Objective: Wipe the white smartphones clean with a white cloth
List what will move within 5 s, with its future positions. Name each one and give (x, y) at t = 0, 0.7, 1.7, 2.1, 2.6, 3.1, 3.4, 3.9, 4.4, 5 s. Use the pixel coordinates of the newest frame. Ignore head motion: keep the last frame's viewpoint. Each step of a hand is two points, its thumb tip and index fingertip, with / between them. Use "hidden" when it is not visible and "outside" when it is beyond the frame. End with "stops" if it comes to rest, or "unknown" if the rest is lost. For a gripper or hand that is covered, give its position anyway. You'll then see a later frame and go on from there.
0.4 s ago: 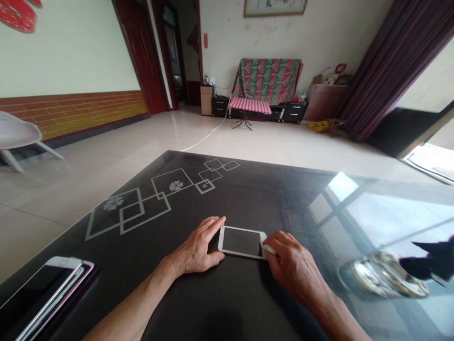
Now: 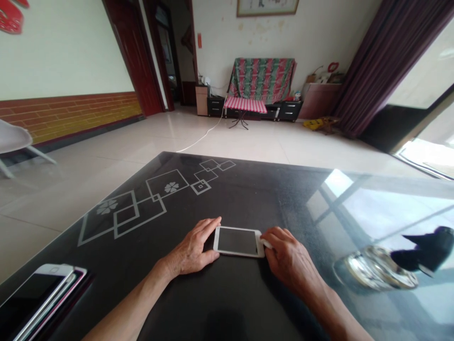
white smartphone: (238, 242) (235, 240) (239, 240) (246, 230) (252, 229) (252, 231) (253, 236) (254, 235) (256, 236) (259, 235)
white cloth: (266, 243) (261, 249) (258, 252) (262, 247) (268, 245) (276, 220) (273, 225) (273, 223) (275, 224) (276, 226)
left hand: (215, 251)/(224, 218) (217, 251)/(218, 208) (232, 250)/(225, 201) (246, 240)/(242, 191) (259, 239)/(248, 192) (255, 245)/(250, 193) (255, 251)/(253, 195) (267, 255)/(264, 211) (270, 255)/(267, 215) (267, 255)/(266, 219)
right hand: (269, 244)/(261, 246) (263, 249)/(255, 247) (260, 252)/(246, 247) (261, 246)/(248, 243) (266, 239)/(257, 244) (282, 224)/(266, 215) (283, 231)/(262, 218) stops

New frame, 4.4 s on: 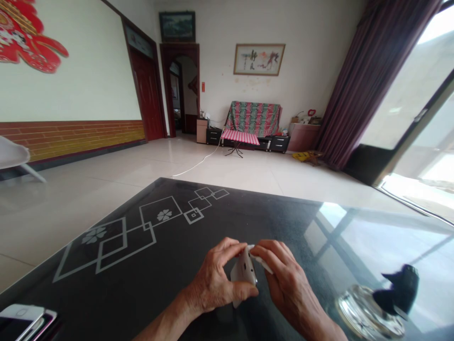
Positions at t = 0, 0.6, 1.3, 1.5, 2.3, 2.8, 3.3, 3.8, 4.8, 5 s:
white smartphone: (243, 272) (246, 271) (261, 302) (263, 303) (266, 298) stops
white cloth: (260, 260) (262, 262) (281, 295) (286, 299) (296, 304) (296, 302) (300, 302) (301, 297) (290, 293) (290, 300)
left hand: (256, 294)/(254, 250) (254, 294)/(253, 254) (268, 329)/(267, 284) (268, 327)/(272, 283) (272, 328)/(277, 276) (274, 330)/(278, 278) (277, 337)/(279, 282) (277, 337)/(279, 282) (275, 336)/(276, 281) (276, 337)/(276, 280)
right hand: (269, 264)/(249, 252) (269, 264)/(249, 253) (290, 300)/(265, 289) (297, 304)/(271, 292) (305, 306)/(281, 302) (300, 299)/(280, 298) (303, 299)/(286, 299) (306, 294)/(285, 295) (300, 295)/(278, 284) (304, 307)/(278, 299)

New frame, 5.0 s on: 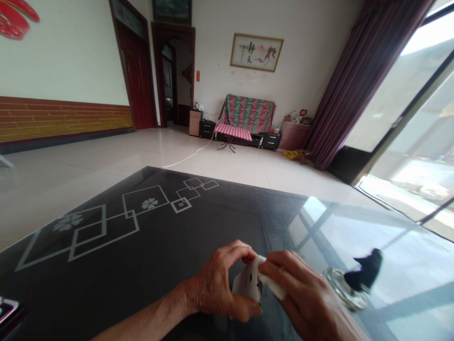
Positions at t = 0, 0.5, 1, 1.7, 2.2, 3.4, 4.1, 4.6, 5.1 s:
white smartphone: (248, 282) (246, 280) (248, 283) (249, 283) (248, 282) (248, 281) (240, 276) (237, 273) (233, 266)
white cloth: (270, 280) (271, 297) (270, 283) (274, 290) (274, 301) (272, 292) (257, 278) (256, 247) (251, 253)
left hand: (254, 315)/(258, 263) (253, 312)/(257, 262) (257, 319)/(259, 263) (259, 318)/(259, 263) (258, 319)/(259, 263) (258, 317)/(259, 264) (241, 294)/(250, 249) (234, 282)/(248, 248) (218, 274)/(239, 238)
right hand: (282, 286)/(258, 279) (284, 297)/(259, 291) (280, 285)/(259, 279) (279, 288)/(262, 287) (282, 299)/(263, 299) (276, 292)/(259, 289) (262, 275)/(244, 263) (257, 249)/(247, 244) (251, 247)/(244, 248)

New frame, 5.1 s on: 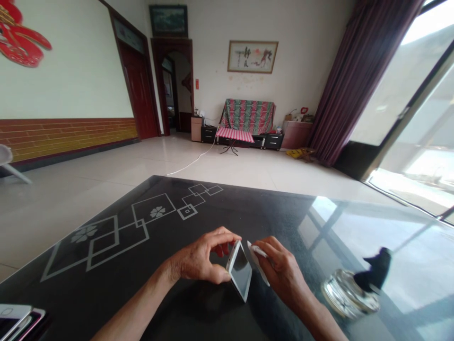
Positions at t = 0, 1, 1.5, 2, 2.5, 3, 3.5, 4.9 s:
white smartphone: (240, 271) (235, 276) (236, 280) (231, 284) (229, 284) (232, 285) (231, 287) (227, 262)
white cloth: (258, 258) (256, 270) (255, 266) (253, 263) (253, 262) (252, 261) (253, 260) (246, 258)
left hand: (226, 279)/(244, 243) (207, 271)/(227, 242) (208, 270)/(226, 246) (212, 258)/(220, 256) (210, 259)/(217, 261) (219, 304)/(232, 260) (220, 303)/(226, 271) (225, 280)/(223, 260)
right hand: (257, 251)/(250, 253) (254, 257)/(244, 257) (256, 258)/(247, 259) (256, 257)/(248, 257) (257, 256)/(248, 254) (258, 256)/(249, 255) (259, 255)/(250, 255) (251, 261)/(241, 261)

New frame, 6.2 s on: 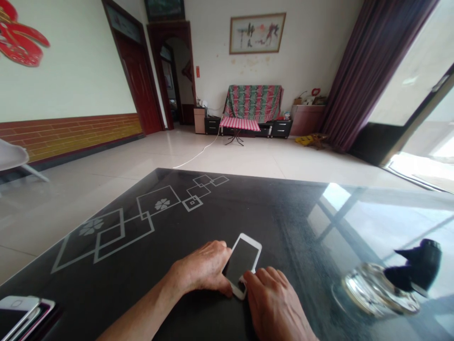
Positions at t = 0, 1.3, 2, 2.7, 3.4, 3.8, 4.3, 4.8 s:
white cloth: (247, 277) (263, 243) (264, 253) (259, 254) (265, 246) (276, 258) (269, 251) (264, 244)
left hand: (234, 297)/(228, 273) (237, 301)/(231, 268) (242, 296)/(232, 265) (242, 296)/(232, 267) (234, 287)/(228, 267) (234, 286)/(229, 268) (232, 284)/(228, 267) (227, 277)/(229, 257)
right hand: (253, 284)/(246, 291) (264, 246)/(259, 243) (263, 232)/(258, 230) (258, 256)/(251, 250) (269, 246)/(258, 246) (279, 255)/(268, 256) (273, 252)/(263, 250) (269, 245)/(258, 242)

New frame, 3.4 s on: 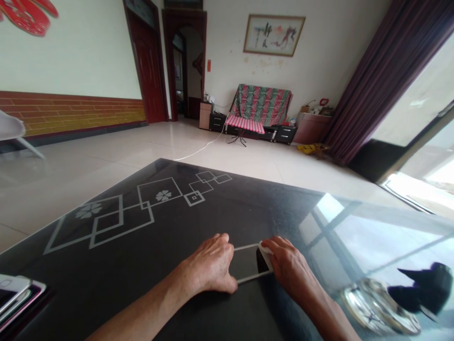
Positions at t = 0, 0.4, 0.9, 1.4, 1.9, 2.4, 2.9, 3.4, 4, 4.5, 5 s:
white smartphone: (247, 263) (248, 264) (247, 263) (247, 260) (248, 258) (246, 257) (246, 255) (247, 273) stops
white cloth: (267, 250) (278, 264) (271, 255) (267, 248) (273, 259) (269, 264) (268, 265) (271, 277) (235, 248) (265, 265) (235, 251)
left hand: (234, 288)/(229, 268) (233, 287)/(229, 268) (232, 285)/(229, 268) (227, 277)/(230, 257) (228, 277)/(232, 253) (224, 270)/(229, 244) (227, 267)/(233, 238) (223, 285)/(229, 255) (222, 283)/(228, 250) stops
right hand: (272, 250)/(260, 249) (282, 261)/(270, 260) (276, 257)/(265, 254) (271, 249)/(260, 246) (281, 261)/(268, 250) (281, 276)/(267, 268) (282, 276)/(266, 265) (283, 281)/(266, 275) (247, 250)/(231, 248) (277, 268)/(257, 264) (245, 253)/(231, 252)

